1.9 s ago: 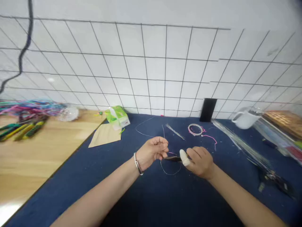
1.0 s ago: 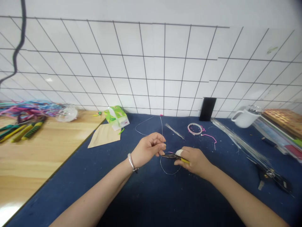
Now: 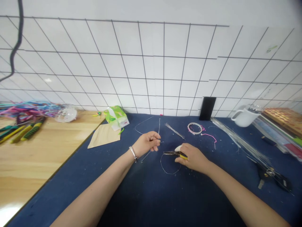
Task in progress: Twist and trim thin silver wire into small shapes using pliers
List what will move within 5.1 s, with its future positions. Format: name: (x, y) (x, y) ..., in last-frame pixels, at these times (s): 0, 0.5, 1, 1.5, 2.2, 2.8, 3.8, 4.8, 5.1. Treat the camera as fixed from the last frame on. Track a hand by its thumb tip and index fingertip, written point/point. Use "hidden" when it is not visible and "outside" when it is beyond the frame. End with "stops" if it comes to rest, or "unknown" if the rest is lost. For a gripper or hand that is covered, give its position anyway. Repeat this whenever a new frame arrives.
yellow-handled pliers: (177, 154) (190, 136) (189, 134) (197, 140) stops
small bunch of short silver wires: hidden hidden hidden hidden (177, 131) (171, 135) (177, 138) stops
left hand: (160, 141)/(160, 139) (152, 149)/(147, 149) (152, 142)/(147, 145) (151, 140)/(147, 144) (151, 140)/(148, 143) (171, 136)/(172, 130) (178, 141)/(180, 143) stops
right hand: (177, 160)/(178, 153) (190, 139)/(190, 136) (187, 138)/(192, 135) (179, 133)/(177, 133) (184, 133)/(182, 131) (177, 142)/(174, 140) (181, 136)/(179, 134) stops

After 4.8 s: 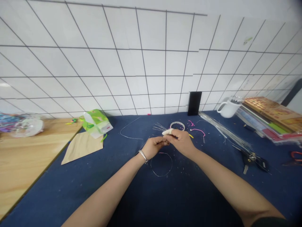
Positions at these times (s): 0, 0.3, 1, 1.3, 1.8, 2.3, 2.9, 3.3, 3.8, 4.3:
left hand: (167, 143)/(170, 143) (166, 144)/(170, 143) (168, 144)/(172, 144) (167, 141)/(170, 143) (167, 142)/(169, 146) (164, 141)/(167, 146) (166, 143)/(168, 148) (167, 143)/(169, 148) (164, 142)/(168, 146) (159, 143)/(163, 146)
right hand: (167, 136)/(163, 135) (167, 138)/(164, 133) (170, 134)/(169, 136) (170, 134)/(170, 134) (173, 133)/(173, 129) (174, 137)/(171, 125) (173, 136)/(172, 126) (173, 134)/(174, 124) (173, 140)/(170, 136) (172, 142)/(173, 144)

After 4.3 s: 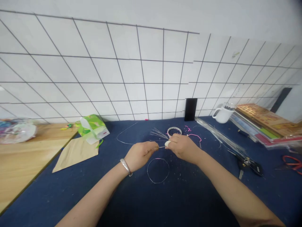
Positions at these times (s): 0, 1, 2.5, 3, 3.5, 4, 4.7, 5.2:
small bunch of short silver wires: (161, 148) (129, 134) (153, 139) (153, 140) (154, 140) (156, 142) stops
white and pink tape roll: (174, 132) (174, 132) (174, 132) (174, 132) (173, 133) (181, 127) (178, 129) (173, 131)
left hand: (156, 148)/(159, 151) (131, 133)/(133, 136) (152, 139)/(155, 140) (152, 140)/(154, 141) (153, 140)/(155, 142) (155, 142)/(157, 144) stops
right hand: (168, 147)/(169, 149) (175, 137)/(177, 140) (170, 140)/(171, 137) (182, 141)/(185, 141) (178, 137)/(179, 138) (186, 132)/(186, 132) (184, 133)/(186, 135) (183, 140)/(183, 140)

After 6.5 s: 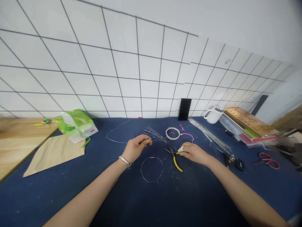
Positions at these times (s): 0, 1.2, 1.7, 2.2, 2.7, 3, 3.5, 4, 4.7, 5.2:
white and pink tape roll: (173, 134) (173, 134) (169, 129) (172, 130) (172, 129) (171, 129) (174, 130) (176, 130) (175, 131) (176, 133)
right hand: (182, 153)/(181, 153) (177, 134)/(173, 136) (179, 134)/(178, 137) (182, 134)/(180, 137) (182, 134)/(179, 136) (181, 134)/(179, 136) (184, 134)/(180, 135) (185, 133)/(182, 136) (182, 135)/(180, 137) (186, 136)/(180, 135)

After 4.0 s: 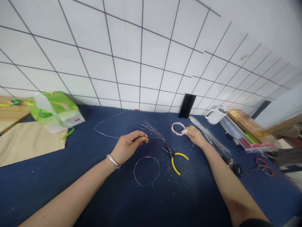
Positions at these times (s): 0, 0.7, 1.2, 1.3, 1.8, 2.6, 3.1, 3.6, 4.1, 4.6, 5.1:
small bunch of short silver wires: (148, 139) (149, 139) (150, 140) (149, 141) (150, 140) (150, 141) (152, 142) (160, 153) (159, 159) (154, 166) (121, 211)
left hand: (144, 138)/(147, 139) (145, 137)/(147, 139) (146, 140)/(149, 141) (146, 141)/(149, 142) (146, 140)/(149, 142) (147, 142)/(149, 143) (148, 143)/(151, 144) (159, 153)/(160, 157) (162, 157)/(162, 158) (153, 172)/(155, 172) (130, 213)/(132, 210)
right hand: (186, 133)/(183, 135) (183, 134)/(180, 136) (187, 136)/(181, 135) (188, 136)/(181, 135) (184, 136)/(182, 132) (186, 135)/(185, 135) (164, 143)/(162, 139) (164, 146)/(160, 144) (168, 140)/(166, 143) (155, 161)/(153, 163) (125, 217)/(121, 220)

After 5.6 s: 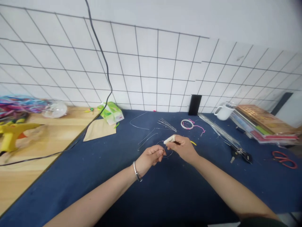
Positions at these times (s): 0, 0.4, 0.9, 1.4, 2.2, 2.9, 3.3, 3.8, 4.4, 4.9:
yellow-handled pliers: (191, 143) (191, 143) (191, 143) (191, 143) (184, 143) (184, 144) (181, 144) (172, 142) (175, 141) (175, 142)
small bunch of short silver wires: (165, 149) (169, 147) (171, 146) (170, 145) (165, 137) (164, 137) (165, 136) (165, 135) (168, 138) (168, 139)
left hand: (164, 151)/(165, 155) (167, 149)/(168, 154) (171, 149)/(173, 152) (170, 145)/(169, 152) (164, 141)/(165, 143) (163, 140)/(165, 143) (163, 139)/(166, 141) (162, 137)/(164, 138) (165, 141)/(169, 139) (165, 141)/(168, 140)
right hand: (168, 143)/(166, 144) (174, 142)/(172, 142) (174, 140)/(173, 143) (173, 141)/(172, 144) (185, 148)/(186, 143) (185, 148)/(186, 143) (180, 148)/(179, 147) (171, 146)/(170, 145) (174, 144)/(174, 144) (174, 145)/(176, 147)

